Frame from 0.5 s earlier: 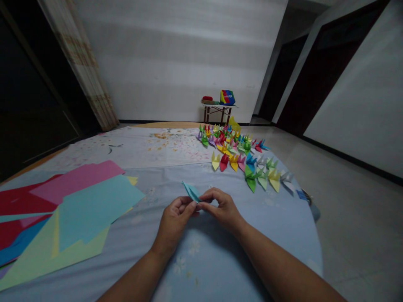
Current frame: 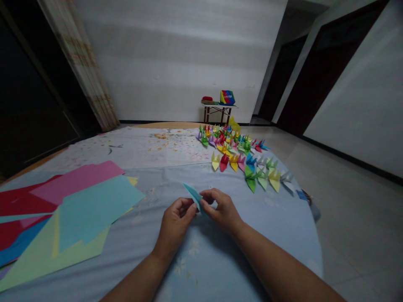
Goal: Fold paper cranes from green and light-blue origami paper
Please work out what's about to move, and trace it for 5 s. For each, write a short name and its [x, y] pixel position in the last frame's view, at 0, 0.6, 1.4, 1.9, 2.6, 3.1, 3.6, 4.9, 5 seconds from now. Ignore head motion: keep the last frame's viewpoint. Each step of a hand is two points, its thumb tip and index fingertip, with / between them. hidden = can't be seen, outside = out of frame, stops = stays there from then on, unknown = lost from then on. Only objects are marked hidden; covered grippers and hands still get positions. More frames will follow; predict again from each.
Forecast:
light-blue folded origami paper: [196, 198] [202, 200] [198, 204] [198, 203] [197, 202] [197, 203] [197, 207] stops
left hand: [200, 205]/[199, 204] [194, 199]/[196, 193] [197, 207]/[197, 206] [196, 207]/[198, 206] [196, 205]/[197, 203] [195, 203]/[190, 192] [198, 203]/[192, 201] [195, 230]/[203, 221] [196, 232]/[203, 220]
right hand: [203, 203]/[199, 199] [206, 198]/[205, 199] [199, 202]/[202, 202] [198, 202]/[202, 203] [199, 203]/[201, 204] [200, 201]/[202, 202] [199, 202]/[201, 202] [198, 199]/[203, 191] [198, 194]/[203, 188]

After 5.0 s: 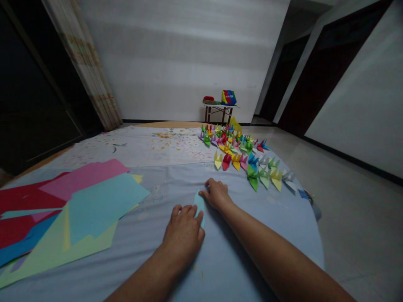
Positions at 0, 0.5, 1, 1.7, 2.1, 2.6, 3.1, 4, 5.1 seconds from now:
light-blue folded origami paper: [199, 205] [200, 206] [198, 212] [198, 214] [198, 211] [198, 212] [199, 214] [199, 213] [201, 193]
left hand: [200, 227]/[206, 216] [198, 226]/[206, 219] [189, 217]/[203, 215] [189, 216]/[204, 213] [189, 217]/[203, 214] [189, 216]/[203, 213] [189, 217]/[203, 214] [192, 211]/[200, 203] [204, 205]/[195, 189]
right hand: [201, 192]/[206, 186] [194, 193]/[203, 185] [206, 217]/[200, 212] [207, 249]/[200, 242] [200, 238]/[193, 226] [203, 257]/[195, 242] [204, 232]/[197, 225] [201, 200]/[204, 198] [204, 193]/[205, 192]

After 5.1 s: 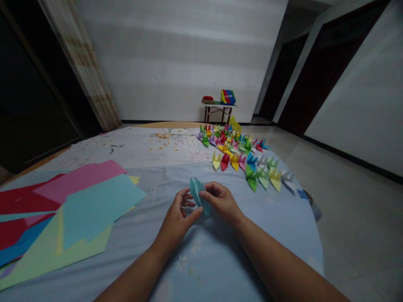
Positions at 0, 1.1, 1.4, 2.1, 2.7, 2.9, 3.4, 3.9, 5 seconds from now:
light-blue folded origami paper: [198, 195] [193, 201] [192, 203] [191, 206] [188, 205] [188, 204] [189, 206] [191, 208] [194, 209]
left hand: [201, 207]/[192, 190] [189, 195]/[189, 189] [191, 197]/[189, 191] [195, 201]/[190, 197] [191, 199]/[190, 196] [191, 199]/[190, 196] [192, 201]/[194, 196] [193, 203]/[193, 198] [196, 203]/[198, 201]
right hand: [201, 194]/[202, 193] [199, 205]/[196, 198] [199, 205]/[198, 198] [196, 206]/[194, 206] [196, 217]/[190, 205] [197, 218]/[189, 205] [195, 213]/[189, 208] [195, 210]/[193, 208] [196, 200]/[199, 193]

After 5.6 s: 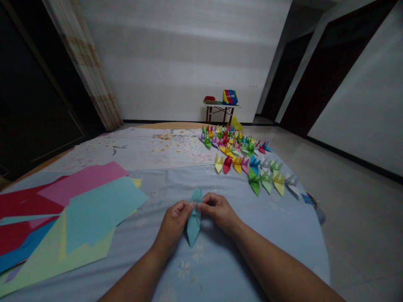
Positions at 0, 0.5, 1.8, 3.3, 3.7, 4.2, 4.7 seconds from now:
light-blue folded origami paper: [195, 216] [197, 217] [200, 223] [199, 222] [200, 224] [199, 226] [191, 208]
left hand: [196, 203]/[196, 213] [201, 209]/[200, 212] [204, 210]/[203, 217] [205, 216]/[201, 216] [206, 217]/[204, 214] [208, 217]/[205, 216] [194, 203]/[194, 202]
right hand: [199, 206]/[204, 207] [202, 200]/[203, 205] [199, 203]/[202, 208] [202, 198]/[203, 205] [197, 210]/[200, 211] [205, 193]/[202, 207] [195, 207]/[194, 205]

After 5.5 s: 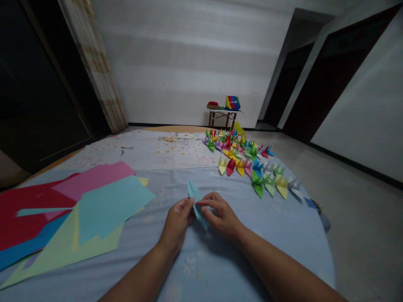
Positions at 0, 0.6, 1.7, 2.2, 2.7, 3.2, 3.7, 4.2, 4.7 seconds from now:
light-blue folded origami paper: [197, 206] [199, 209] [201, 198] [204, 197] [202, 195] [202, 196] [203, 197] stops
left hand: [197, 199]/[200, 201] [199, 200]/[203, 203] [202, 203]/[208, 203] [206, 209]/[201, 198] [204, 205]/[202, 208] [205, 205]/[199, 202] [207, 205]/[206, 200] [205, 205]/[207, 206] [206, 206]/[208, 207]
right hand: [203, 210]/[195, 203] [207, 212]/[199, 204] [204, 208]/[208, 212] [206, 201]/[207, 208] [208, 202]/[207, 204] [205, 202]/[209, 206] [205, 203]/[209, 200] [204, 206]/[207, 203] [206, 207]/[210, 205]

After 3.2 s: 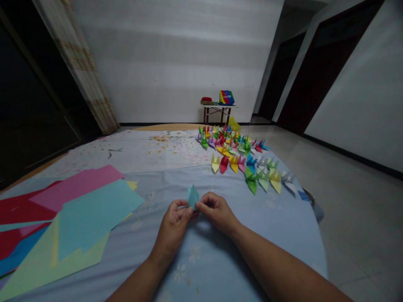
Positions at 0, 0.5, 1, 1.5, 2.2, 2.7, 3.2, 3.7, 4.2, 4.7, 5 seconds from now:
light-blue folded origami paper: [193, 198] [194, 199] [192, 200] [194, 202] [202, 208] [200, 210] [196, 203] [192, 198] [193, 202] [190, 204] [191, 198]
left hand: [195, 208]/[190, 205] [197, 209]/[197, 202] [195, 208]/[198, 208] [197, 210]/[199, 210] [206, 222]/[205, 216] [205, 220]/[201, 220] [202, 214]/[199, 209] [196, 210]/[195, 209] [193, 205]/[196, 210] [187, 204]/[190, 212] [190, 205]/[195, 209]
right hand: [196, 204]/[200, 208] [195, 205]/[200, 202] [194, 210]/[199, 205] [197, 211]/[201, 207] [198, 210]/[191, 212] [215, 183]/[206, 187] [199, 202]/[201, 208] [198, 203]/[197, 206] [196, 210]/[197, 211] [194, 211]/[197, 214] [197, 206]/[199, 199]

